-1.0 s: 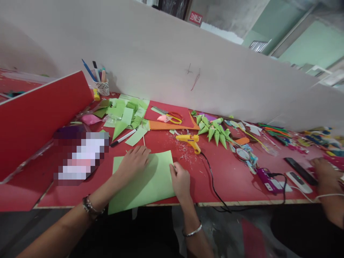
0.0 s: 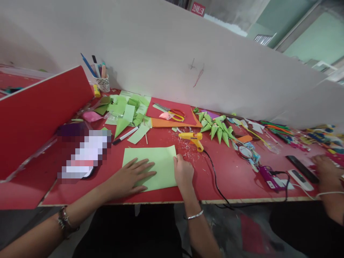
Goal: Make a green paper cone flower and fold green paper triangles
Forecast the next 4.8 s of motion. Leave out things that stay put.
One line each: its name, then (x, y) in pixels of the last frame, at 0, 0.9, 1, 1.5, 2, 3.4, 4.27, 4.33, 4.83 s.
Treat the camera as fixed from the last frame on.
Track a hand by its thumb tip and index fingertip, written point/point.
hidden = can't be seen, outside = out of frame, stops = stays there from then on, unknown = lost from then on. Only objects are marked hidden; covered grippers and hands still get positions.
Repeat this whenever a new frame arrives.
light green paper sheet: (150, 168) (149, 165) (149, 165) (150, 166) (152, 167) (152, 158) (135, 176) (136, 176) (150, 185)
left hand: (147, 188)/(157, 173) (156, 201)/(168, 185) (148, 203)/(162, 187) (115, 204)/(132, 189) (112, 205)/(130, 190) (139, 173)/(145, 171) (134, 156)/(126, 159) (134, 155)/(127, 157) (156, 158)/(148, 163)
right hand: (176, 158)/(177, 161) (177, 159)/(178, 160) (177, 159)/(178, 160) (177, 159)/(178, 156) (133, 210)/(134, 186) (166, 172)/(162, 174) (199, 147)/(193, 151) (200, 146)/(194, 148) (160, 161)/(164, 165)

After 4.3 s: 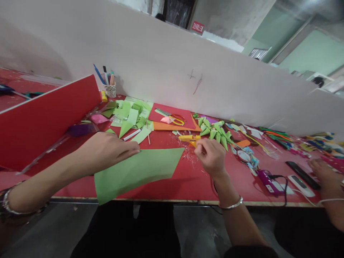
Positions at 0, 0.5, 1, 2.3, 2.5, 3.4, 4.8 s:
light green paper sheet: (138, 170) (151, 177) (166, 167) (149, 183) (154, 189) (160, 178) (152, 168)
left hand: (138, 150)/(131, 153) (157, 153)/(149, 158) (121, 133)/(119, 139) (136, 158)/(121, 165) (145, 164)/(139, 172) (129, 165)/(137, 158) (156, 189)/(151, 176)
right hand: (197, 144)/(192, 146) (160, 156)/(164, 161) (180, 151)/(183, 158) (189, 160)/(188, 165) (166, 170)/(167, 166) (180, 157)/(185, 165) (142, 206)/(151, 184)

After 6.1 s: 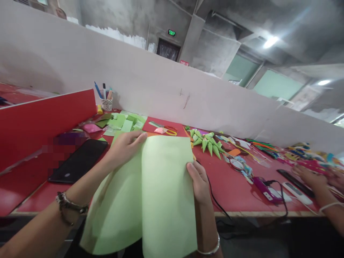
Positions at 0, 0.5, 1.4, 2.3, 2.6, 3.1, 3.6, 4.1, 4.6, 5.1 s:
light green paper sheet: (150, 192) (145, 188) (155, 190) (169, 170) (169, 171) (186, 166) (172, 178) (171, 172) (163, 168) (145, 162)
light green paper half sheet: hidden hidden hidden hidden hidden (109, 165) (109, 123) (115, 132) stops
left hand: (145, 134)/(137, 144) (147, 137)/(131, 144) (117, 145)/(111, 149) (116, 156)/(117, 159) (109, 152)/(106, 158) (92, 148)/(88, 153) (96, 128)/(94, 133) (140, 166)/(143, 170) (144, 174)/(147, 176) (133, 167)/(134, 167)
right hand: (186, 163)/(175, 160) (181, 155)/(175, 163) (185, 162)/(184, 174) (187, 165)/(181, 175) (189, 164)/(183, 170) (202, 165)/(196, 171) (191, 172)/(184, 175) (187, 173)/(184, 169) (175, 178)/(176, 169) (166, 190)/(173, 171)

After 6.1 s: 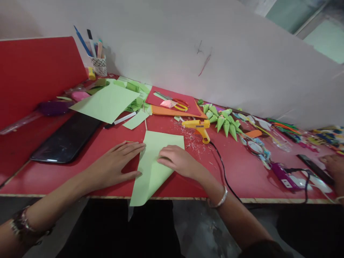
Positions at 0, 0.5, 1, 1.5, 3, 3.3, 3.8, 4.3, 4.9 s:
light green paper sheet: (156, 161) (155, 161) (155, 157) (155, 156) (158, 154) (159, 153) stops
left hand: (141, 173)/(147, 147) (146, 174)/(144, 144) (145, 174)/(145, 143) (145, 179)/(147, 144) (145, 182)/(151, 151) unknown
right hand: (155, 161)/(160, 164) (146, 151)/(149, 150) (146, 145)/(150, 147) (146, 142)/(152, 145) (149, 140)/(152, 142) (150, 139)/(153, 142) (149, 139)/(153, 143) (151, 139)/(151, 138) (159, 195)/(149, 178)

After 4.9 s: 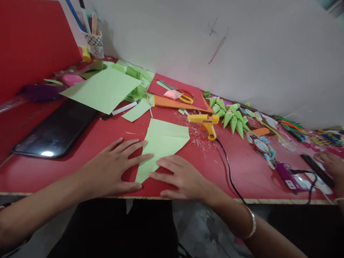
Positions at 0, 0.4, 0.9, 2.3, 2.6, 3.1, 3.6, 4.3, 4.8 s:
light green paper sheet: (160, 146) (160, 144) (159, 146) (161, 170) (158, 170) (159, 159) (157, 158) stops
left hand: (140, 184)/(153, 156) (138, 182)/(152, 155) (130, 195)/(148, 150) (128, 181)/(153, 179) (122, 177)/(143, 177) (131, 169)/(130, 164) (129, 167)/(118, 169) (140, 209)/(157, 174) (118, 208)/(136, 174)
right hand: (160, 194)/(150, 175) (190, 155)/(183, 145) (182, 155)/(180, 144) (170, 190)/(161, 176) (175, 189)/(164, 175) (170, 175)/(168, 171) (173, 167)/(180, 175) (172, 166)/(177, 175) (160, 177)/(152, 163)

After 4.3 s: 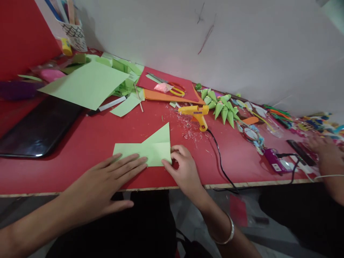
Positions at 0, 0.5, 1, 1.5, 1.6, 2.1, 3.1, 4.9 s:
light green paper sheet: (148, 151) (147, 151) (148, 152) (149, 152) (150, 152) (142, 151) (110, 60) (127, 18)
left hand: (133, 201)/(148, 167) (111, 202)/(127, 168) (103, 198)/(123, 168) (87, 192)/(108, 167) (87, 191)/(109, 168) (100, 189)/(115, 174) (125, 79)/(148, 101) (144, 34)/(148, 42)
right hand: (164, 159)/(169, 166) (152, 170)/(143, 157) (150, 189)/(148, 167) (173, 179)/(168, 166) (175, 178)/(169, 166) (167, 159)/(172, 143) (151, 90)/(140, 88) (168, 85)/(171, 83)

